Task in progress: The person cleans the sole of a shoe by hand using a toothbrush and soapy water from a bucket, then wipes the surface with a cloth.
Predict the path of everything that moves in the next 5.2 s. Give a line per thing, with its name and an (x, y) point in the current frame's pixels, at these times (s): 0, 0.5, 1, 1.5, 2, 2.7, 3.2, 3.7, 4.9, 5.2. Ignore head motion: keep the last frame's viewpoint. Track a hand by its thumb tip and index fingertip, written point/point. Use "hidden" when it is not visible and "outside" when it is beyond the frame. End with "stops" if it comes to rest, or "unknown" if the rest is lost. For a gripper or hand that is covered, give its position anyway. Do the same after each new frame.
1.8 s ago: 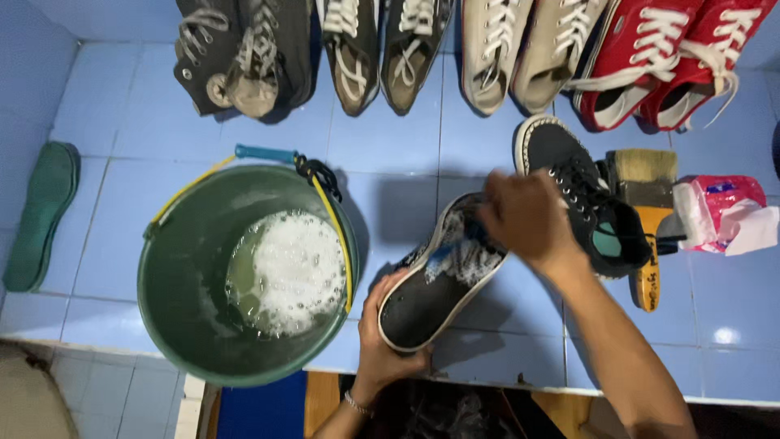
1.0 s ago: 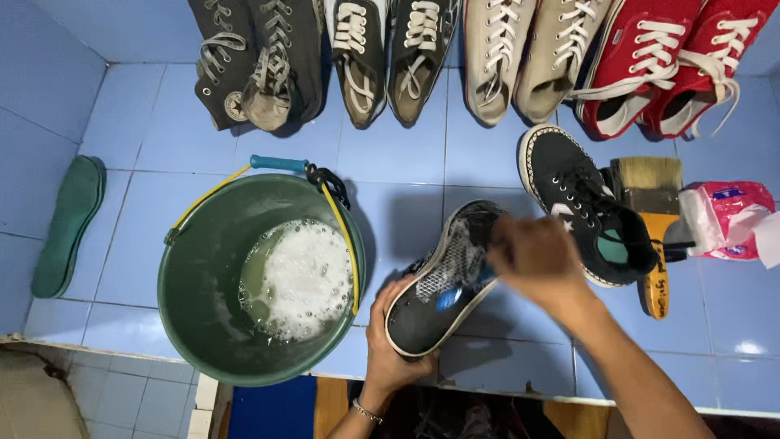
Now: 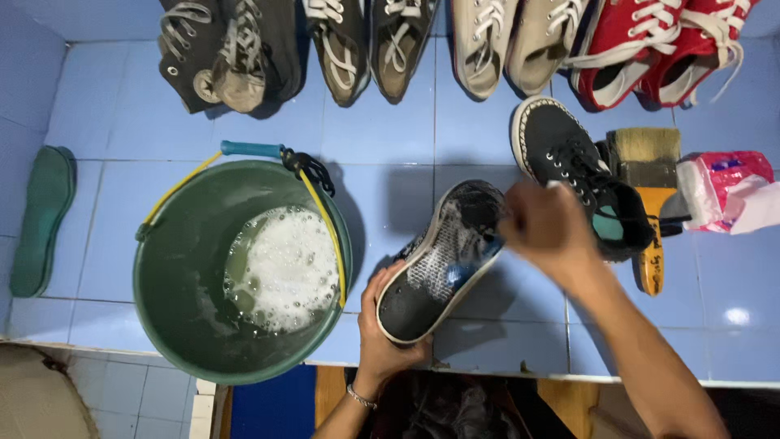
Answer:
blue toothbrush: (478, 256) (496, 270) (521, 214) (462, 232) (444, 249) (426, 274) (448, 304) (474, 281) (454, 304) (442, 285)
right hand: (510, 224)/(511, 210) (530, 226)/(536, 222) (555, 183)/(559, 172) (500, 162)/(498, 170) (466, 212)/(468, 210) (456, 236)/(457, 230) (481, 249)/(485, 253) (514, 244)/(507, 241) (490, 253)/(481, 250) (477, 249)/(478, 242)

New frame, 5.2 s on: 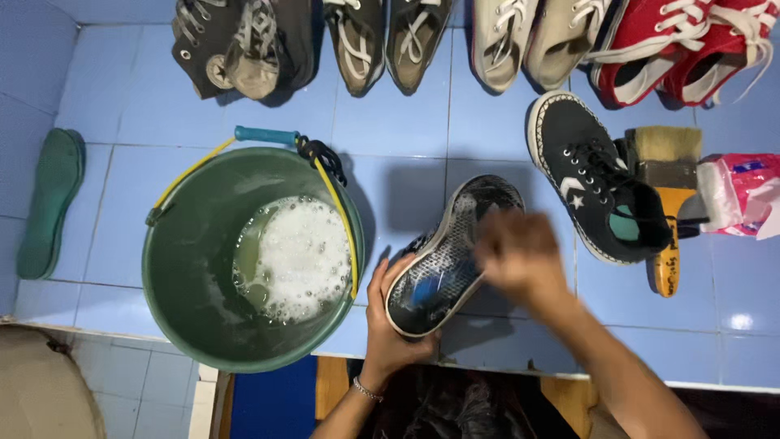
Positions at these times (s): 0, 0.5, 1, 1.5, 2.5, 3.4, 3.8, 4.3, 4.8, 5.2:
blue toothbrush: (448, 276) (460, 253) (473, 263) (479, 303) (507, 254) (448, 270) (437, 281) (450, 309) (497, 268) (516, 261)
right hand: (486, 240)/(487, 233) (494, 232)/(489, 230) (513, 241)/(510, 238) (528, 253)/(524, 253) (569, 221)/(565, 218) (484, 212)/(481, 219) (477, 232)/(479, 232) (492, 259)/(492, 263) (529, 255)/(529, 258) (567, 252)/(566, 253)

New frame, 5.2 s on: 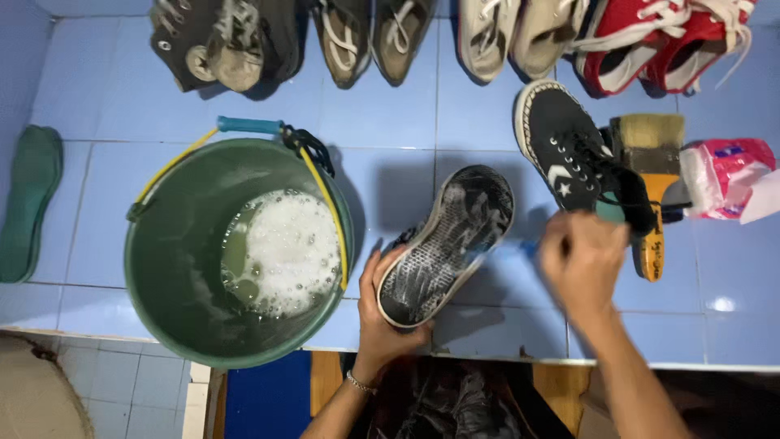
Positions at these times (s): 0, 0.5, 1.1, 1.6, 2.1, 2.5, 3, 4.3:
blue toothbrush: (507, 250) (526, 224) (493, 223) (470, 270) (466, 259) (446, 274) (495, 246) (459, 261)
right hand: (557, 239)/(556, 240) (580, 227)/(580, 224) (527, 240)/(519, 234) (512, 285)/(513, 283) (487, 294)/(484, 294) (482, 303)/(487, 302) (530, 304)/(512, 301) (493, 281)/(501, 281)

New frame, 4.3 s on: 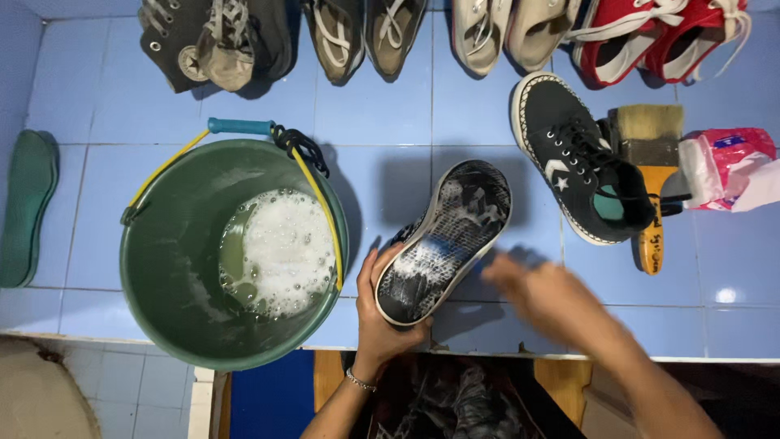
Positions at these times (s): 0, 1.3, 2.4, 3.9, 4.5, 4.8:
blue toothbrush: (458, 260) (431, 319) (391, 263) (433, 281) (465, 272) (472, 294)
left hand: (427, 312)/(376, 248) (429, 311)/(372, 247) (437, 317)/(367, 246) (444, 325)/(362, 247) stops
right hand: (492, 280)/(501, 280) (470, 332)/(481, 324) (383, 235)/(415, 223) (424, 255)/(459, 248) (467, 250)/(494, 241) (486, 238)/(515, 221)

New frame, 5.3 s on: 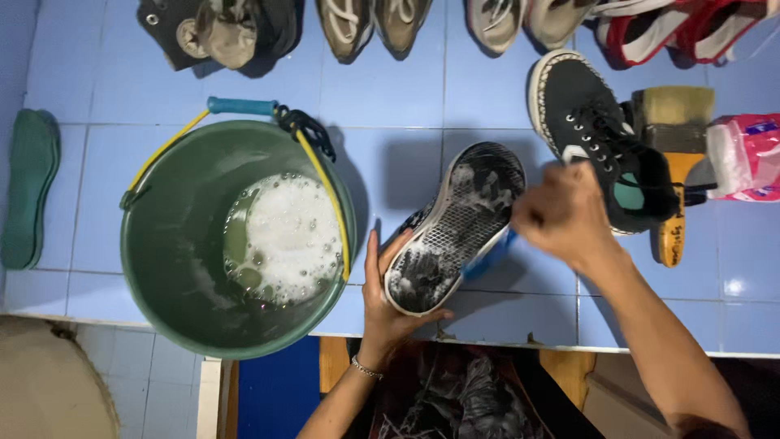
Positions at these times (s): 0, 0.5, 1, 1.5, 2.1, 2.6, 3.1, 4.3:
blue toothbrush: (492, 255) (447, 236) (399, 253) (431, 259) (428, 245) (451, 242) (450, 265) (438, 250)
right hand: (517, 202)/(542, 220) (466, 205)/(487, 208) (408, 200)/(435, 210) (450, 194)/(478, 196) (447, 200)/(469, 210) (479, 198)/(508, 218) (472, 236)/(496, 252) (466, 205)/(487, 228)

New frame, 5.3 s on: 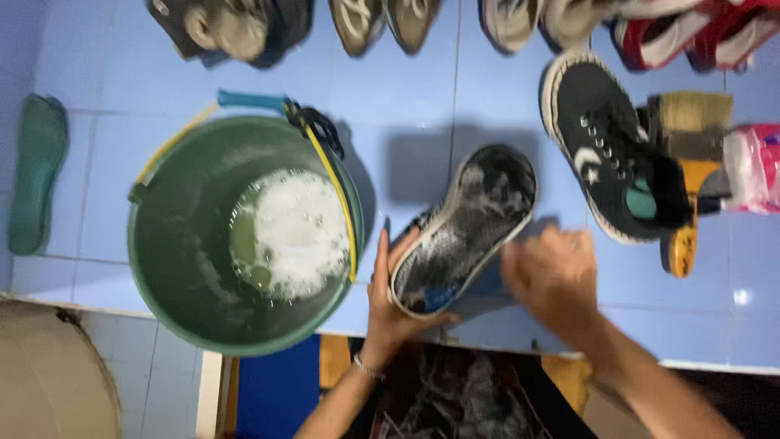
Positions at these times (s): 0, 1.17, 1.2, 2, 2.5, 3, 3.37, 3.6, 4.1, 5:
blue toothbrush: (467, 287) (428, 273) (432, 260) (481, 278) (490, 278) (512, 236) (519, 237) (522, 244) (545, 233) (468, 244)
right hand: (514, 230)/(541, 244) (443, 223)/(473, 240) (453, 216)/(481, 232) (523, 230)/(538, 248) (539, 233)/(554, 261) (559, 207)/(567, 233) (572, 205)/(577, 231) (591, 203)/(596, 236) (612, 207)/(605, 241) (512, 217)/(516, 226)

